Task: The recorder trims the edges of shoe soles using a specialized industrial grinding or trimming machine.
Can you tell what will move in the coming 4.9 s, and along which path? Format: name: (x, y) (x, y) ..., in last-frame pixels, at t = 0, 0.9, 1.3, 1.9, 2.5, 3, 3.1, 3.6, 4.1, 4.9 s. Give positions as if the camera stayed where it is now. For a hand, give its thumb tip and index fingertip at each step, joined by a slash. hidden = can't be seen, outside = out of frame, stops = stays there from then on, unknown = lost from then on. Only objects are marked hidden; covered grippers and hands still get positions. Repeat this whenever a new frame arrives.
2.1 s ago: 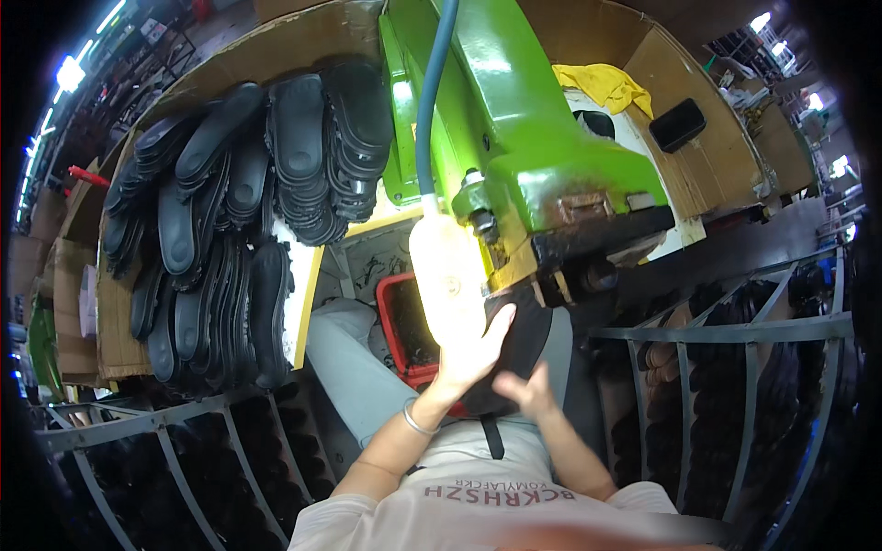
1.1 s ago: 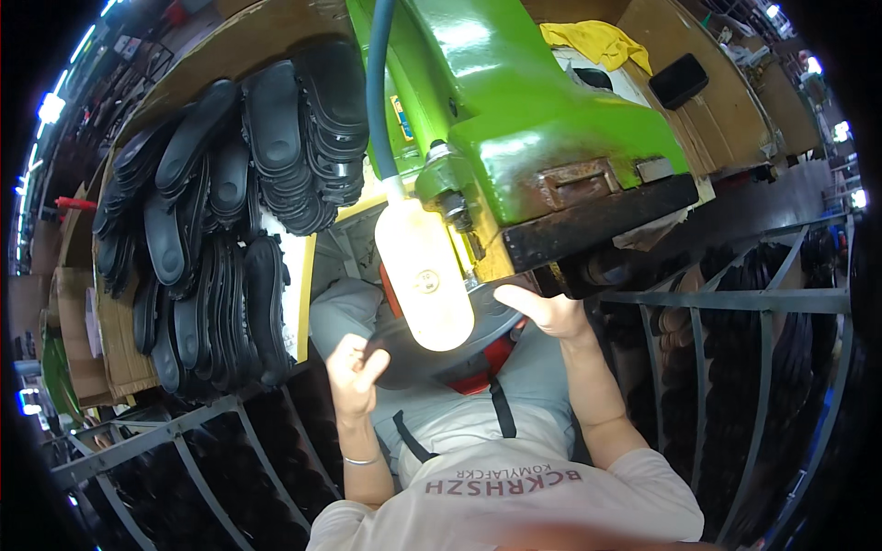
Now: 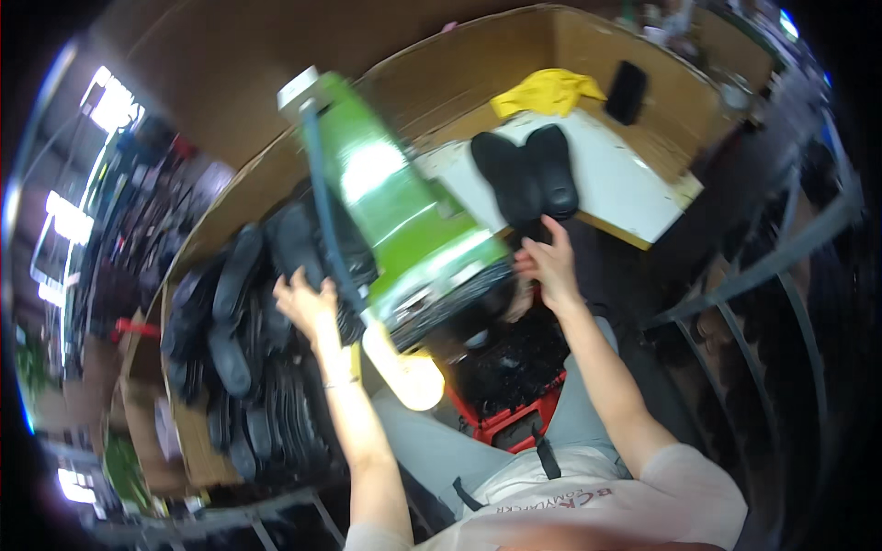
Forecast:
black shoe sole: (295, 248) (529, 393) (544, 362) (468, 409) (498, 387) (485, 406) (485, 408) (528, 393) (506, 368) (496, 400)
left hand: (321, 282)/(296, 272) (524, 350)/(519, 354) (504, 364)/(494, 354) (444, 435)/(437, 424) (519, 375)/(511, 361) (479, 408)/(470, 405) (482, 405)/(473, 401) (508, 376)/(500, 365) (484, 366)/(474, 357) (520, 379)/(505, 365)
right hand: (527, 241)/(541, 220) (540, 444)/(534, 408) (620, 355)/(621, 323) (531, 349)/(530, 316) (551, 343)/(555, 321) (516, 368)/(518, 346) (511, 369)/(512, 346) (591, 434)/(586, 408) (598, 277)/(591, 260) (519, 350)/(526, 340)

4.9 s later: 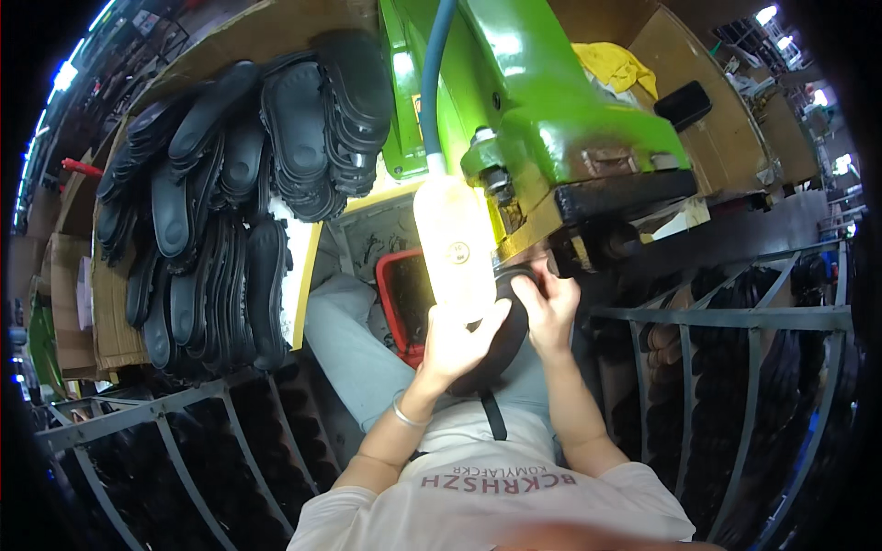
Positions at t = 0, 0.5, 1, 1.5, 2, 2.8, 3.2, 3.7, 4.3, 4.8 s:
black shoe sole: (499, 333) (559, 304) (473, 315) (492, 335) (481, 337) (647, 123) (613, 100) stops
black shoe sole: (354, 77) (354, 77) (354, 77) (354, 77) (354, 77) (336, 80) (330, 82) (321, 253) (512, 336) (544, 309)
left hand: (503, 317)/(490, 297) (495, 298)/(487, 284) (401, 336)/(389, 321) (484, 337)/(475, 315) (437, 318)/(430, 314) (364, 132)/(332, 110) (349, 94)/(327, 81) (281, 311)/(247, 305) (513, 287)/(508, 282) (496, 297)/(490, 277)
right hand: (511, 286)/(521, 278) (607, 320)/(610, 306) (530, 279)/(541, 241) (490, 296)/(534, 257) (474, 314)/(486, 301) (608, 181)/(629, 164) (535, 239)/(525, 224) (485, 332)/(486, 306) (489, 387)/(488, 347) (602, 305)/(611, 276)

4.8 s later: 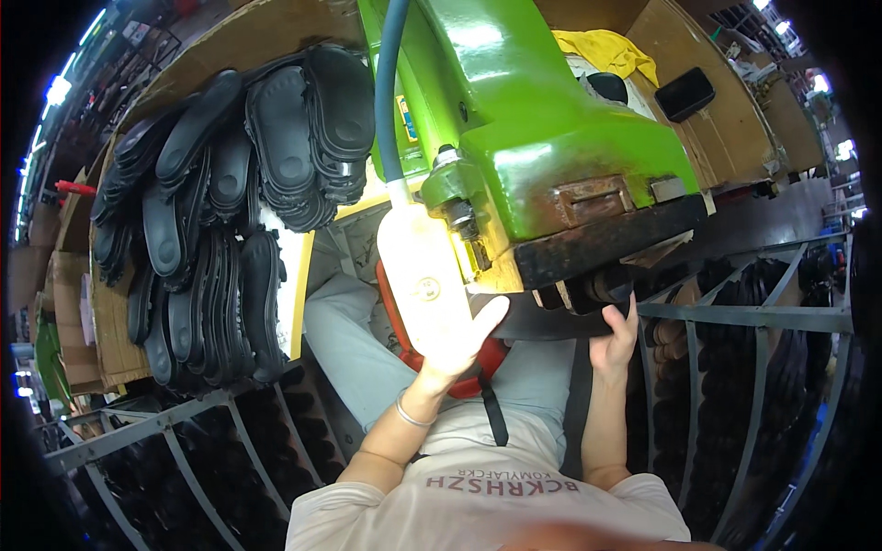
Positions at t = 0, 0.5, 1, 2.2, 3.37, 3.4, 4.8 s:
black shoe sole: (544, 317) (450, 337) (493, 348) (541, 310) (472, 327) (464, 327) (620, 111)
left hand: (495, 304)/(488, 284) (391, 346)/(386, 334) (499, 311)/(491, 293) (485, 306)/(474, 284) (424, 308)/(420, 294) (406, 308)/(401, 297) (378, 132)/(322, 114)
right hand: (606, 310)/(617, 278) (525, 302)/(535, 260) (531, 291)/(543, 271) (620, 250)/(619, 234) (574, 254)/(572, 234) (560, 260)/(559, 242) (616, 149)/(644, 144)

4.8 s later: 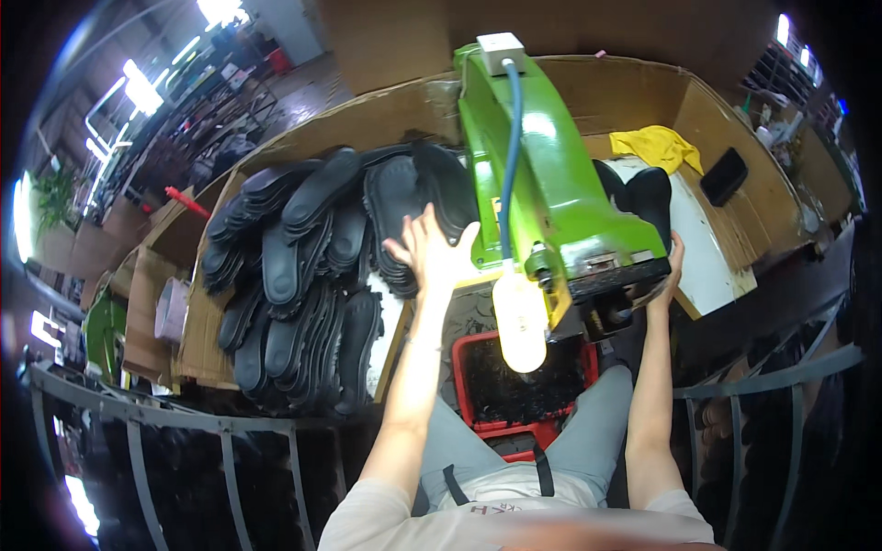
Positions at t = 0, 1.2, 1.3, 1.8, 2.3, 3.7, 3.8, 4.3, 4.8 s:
black shoe sole: (650, 207) (640, 192) (640, 192) hidden hidden hidden hidden hidden hidden
black shoe sole: (444, 186) (559, 402) (562, 406) (579, 364) (500, 397) (573, 405) (581, 403) (564, 379) (527, 401)
left hand: (467, 228)/(423, 208) (554, 364)/(551, 362) (548, 367)/(547, 363) (527, 361)/(524, 348) (441, 410)/(440, 400) (553, 369)/(550, 364) (546, 375)/(542, 370) (515, 375)/(511, 361) (494, 431)/(484, 423)
right hand: (654, 239)/(677, 230) (547, 458)/(548, 434) (573, 457)/(572, 434) (651, 319)/(656, 290) (563, 367)/(568, 331) (560, 464)/(560, 442) (586, 460)/(586, 437) (634, 342)/(631, 327) (551, 361)/(561, 326)

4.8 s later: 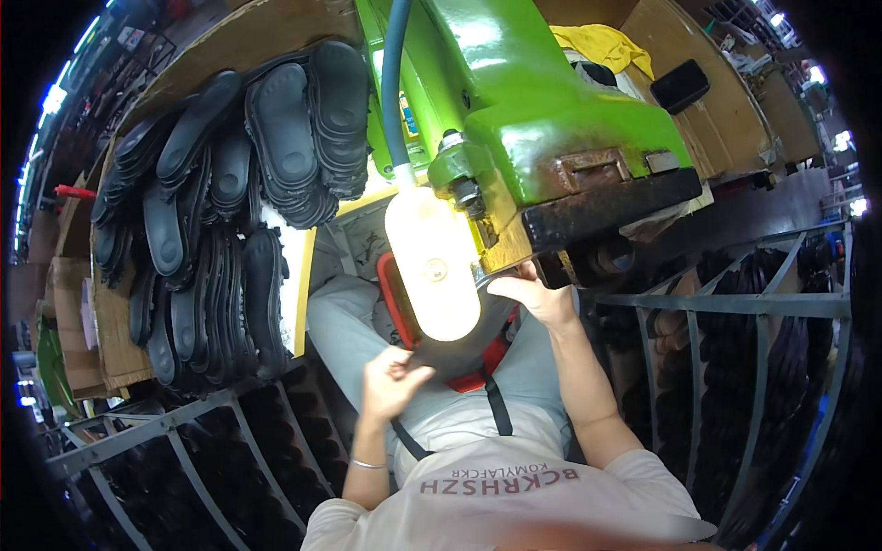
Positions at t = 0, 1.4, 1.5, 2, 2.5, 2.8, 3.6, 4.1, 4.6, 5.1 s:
black shoe sole: (466, 337) (603, 102) (597, 87) stops
black shoe sole: (339, 92) hidden hidden (287, 163) (464, 337) (519, 335) (535, 295) (467, 320) (506, 303) (471, 347)
left hand: (433, 370)/(420, 362) (299, 222)/(286, 185) (327, 224)/(307, 171) (256, 244)/(258, 234) (413, 310)/(403, 295) (526, 311)/(525, 302) (480, 295)/(471, 277) (412, 341)/(399, 326) (429, 306)/(423, 288) (451, 380)/(447, 353)
right hand: (490, 289)/(499, 243) (552, 146)/(586, 135) (534, 127)/(577, 114) (524, 122)/(548, 116) (526, 298)/(529, 263) (504, 382)/(504, 352) (620, 235)/(621, 205) (559, 260)/(568, 225) (587, 241)/(597, 207) (500, 289)/(507, 243)

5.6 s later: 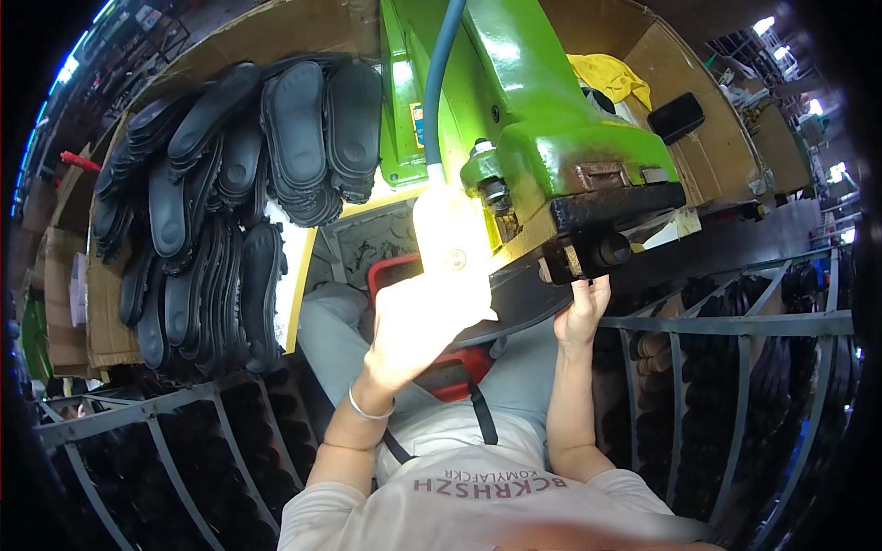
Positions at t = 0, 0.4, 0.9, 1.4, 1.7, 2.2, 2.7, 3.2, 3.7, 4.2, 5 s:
black shoe sole: (510, 303) (446, 337) (493, 343) (535, 320) (485, 318) (491, 339) (682, 173) (610, 163) hidden hidden hidden
black shoe sole: (298, 123) (298, 123) (298, 123) (298, 123) (298, 123) (298, 123) (298, 123) (290, 130) (443, 342) (504, 345) (464, 325)
left hand: (473, 308)/(475, 295) (417, 331)/(387, 321) (495, 295)/(484, 292) (474, 315)/(465, 293) (416, 319)/(409, 300) (484, 382)/(471, 366) (337, 170)/(301, 155) (278, 181)/(256, 174) (419, 319)/(376, 282) (494, 301)/(487, 294) (406, 337)/(402, 322)
right hand: (572, 264)/(578, 261) (516, 286)/(525, 271) (496, 330)/(502, 300) (591, 328)/(588, 313) (552, 275)/(551, 257) (475, 297)/(500, 244) (692, 241)/(702, 242) (598, 202)/(619, 211) (478, 380)/(478, 327) (486, 409)/(482, 375) (553, 293)/(559, 259)

